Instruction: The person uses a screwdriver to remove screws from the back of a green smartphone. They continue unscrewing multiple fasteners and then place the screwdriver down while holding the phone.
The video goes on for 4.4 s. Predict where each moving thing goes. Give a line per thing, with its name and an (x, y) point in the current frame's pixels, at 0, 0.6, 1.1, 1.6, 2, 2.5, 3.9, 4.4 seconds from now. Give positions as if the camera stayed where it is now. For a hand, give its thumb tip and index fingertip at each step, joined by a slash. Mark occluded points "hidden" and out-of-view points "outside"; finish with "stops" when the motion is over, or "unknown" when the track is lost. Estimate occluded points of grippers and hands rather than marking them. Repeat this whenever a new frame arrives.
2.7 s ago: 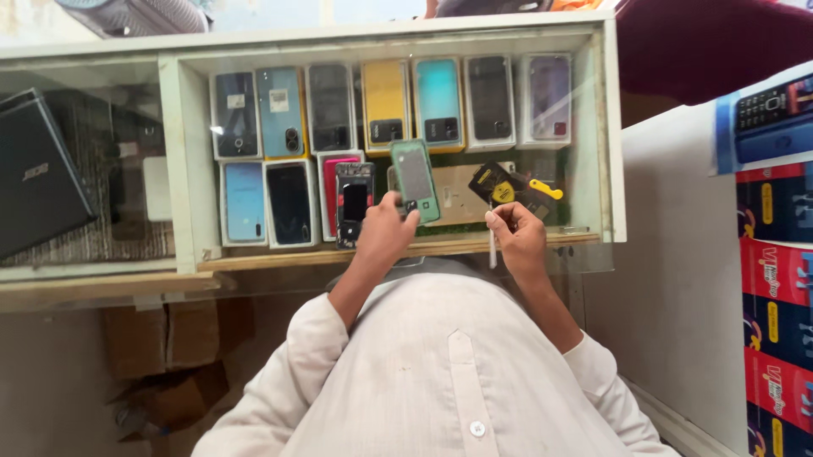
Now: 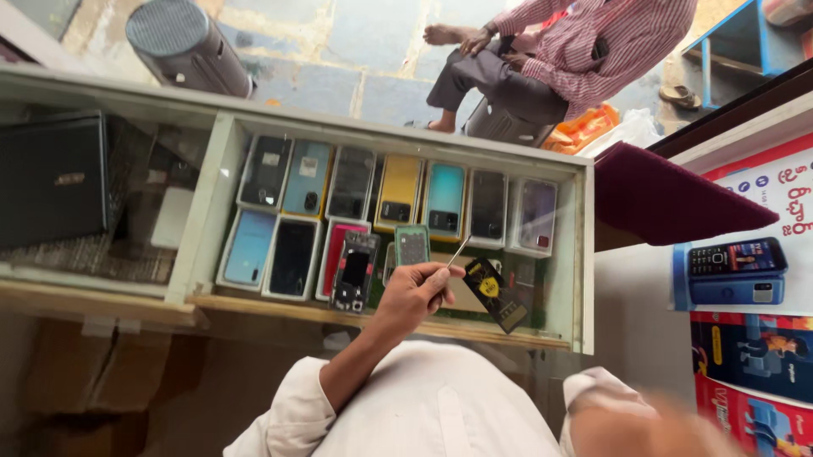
left hand: (448, 271)/(462, 274) (443, 280)/(457, 281) (444, 291)/(459, 285) (448, 289)/(460, 283) (447, 286)/(458, 279) (447, 290)/(460, 281) (438, 281)/(455, 282) (437, 281)/(459, 282)
right hand: outside/(704, 441) (476, 289)/(477, 293) (464, 294)/(463, 299) (466, 288)/(466, 294) (464, 285)/(465, 293) (467, 288)/(468, 292) (463, 295)/(468, 283) (460, 295)/(465, 286)

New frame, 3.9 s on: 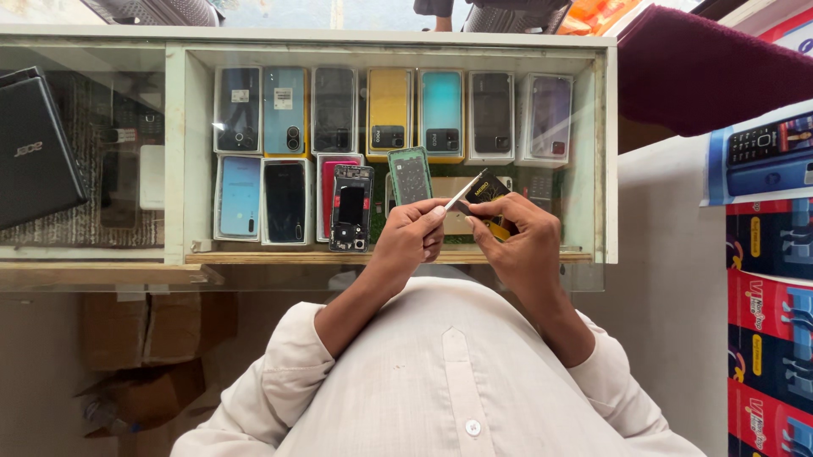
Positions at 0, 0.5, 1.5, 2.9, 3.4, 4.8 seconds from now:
thin metal tweezers: (453, 201) (452, 198) (459, 216) (450, 218) (452, 220) (443, 206)
yellow-handled pry tool: (485, 225) (484, 219) (493, 223) hidden hidden (550, 191)
left hand: (442, 208)/(462, 205) (441, 207)/(465, 205) (452, 227)/(453, 242) (444, 230)/(431, 235) (454, 225)/(441, 232) (449, 207)/(455, 228)
right hand: (470, 219)/(474, 205) (466, 220)/(471, 209) (474, 218)/(485, 217) (476, 210)/(470, 231) (468, 217)/(459, 234) (524, 181)/(530, 173)

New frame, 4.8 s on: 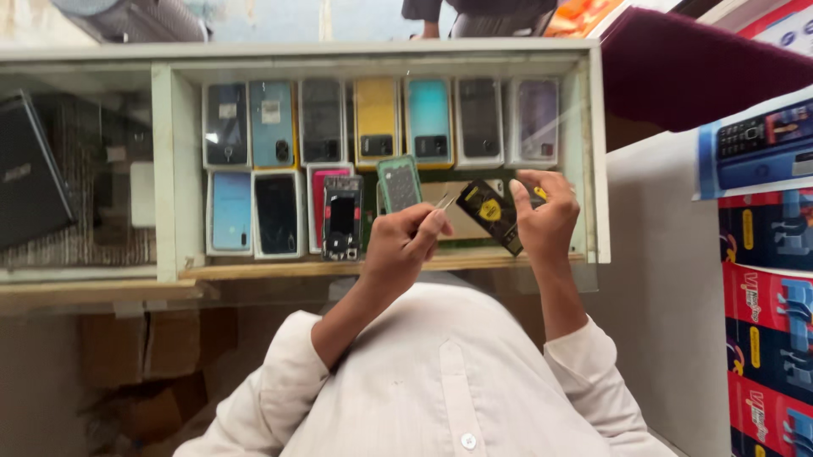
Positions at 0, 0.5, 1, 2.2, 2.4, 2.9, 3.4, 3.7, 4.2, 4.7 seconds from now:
thin metal tweezers: (433, 213) (442, 225) (450, 229) (436, 222) (438, 221) (440, 220) (438, 223) (450, 227) (448, 240) (449, 240)
left hand: (439, 215)/(446, 235) (454, 225)/(454, 229) (460, 228)/(462, 253) (442, 215)/(451, 218) (446, 221)/(446, 217) (447, 219)/(448, 217) (440, 215)/(453, 223) (458, 217)/(466, 224) (454, 238)/(448, 240) (451, 242)/(443, 247)
right hand: (514, 184)/(520, 176) (462, 216)/(461, 214) (471, 219)/(477, 231) (459, 207)/(458, 203) (462, 210)/(460, 208) (479, 204)/(470, 205) (536, 180)/(529, 191) (485, 207)/(473, 203) (468, 220)/(465, 222) (555, 170)/(555, 174)

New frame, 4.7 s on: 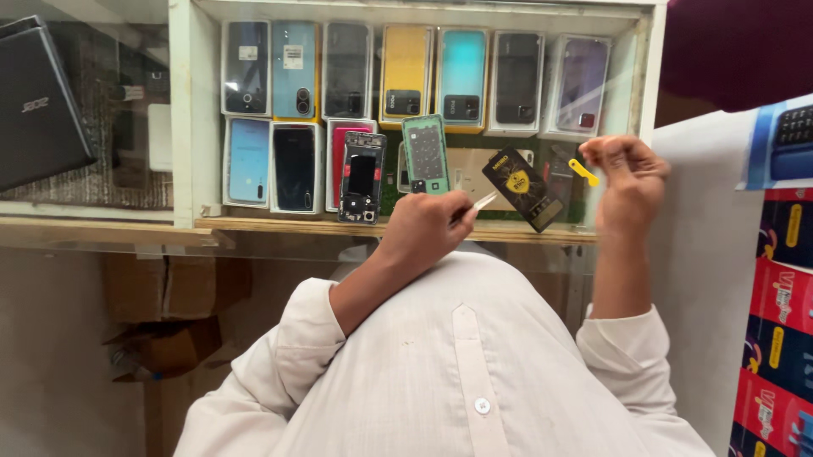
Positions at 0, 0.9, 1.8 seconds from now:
green phone back cover: (426, 155) (426, 158) (444, 154)
thin metal tweezers: (471, 209) (490, 198) (497, 187)
left hand: (473, 212)/(465, 216) (436, 193)/(425, 190) (438, 171)/(430, 164)
right hand: (595, 143)/(595, 148) (491, 205)/(488, 185) (492, 184)/(492, 175)

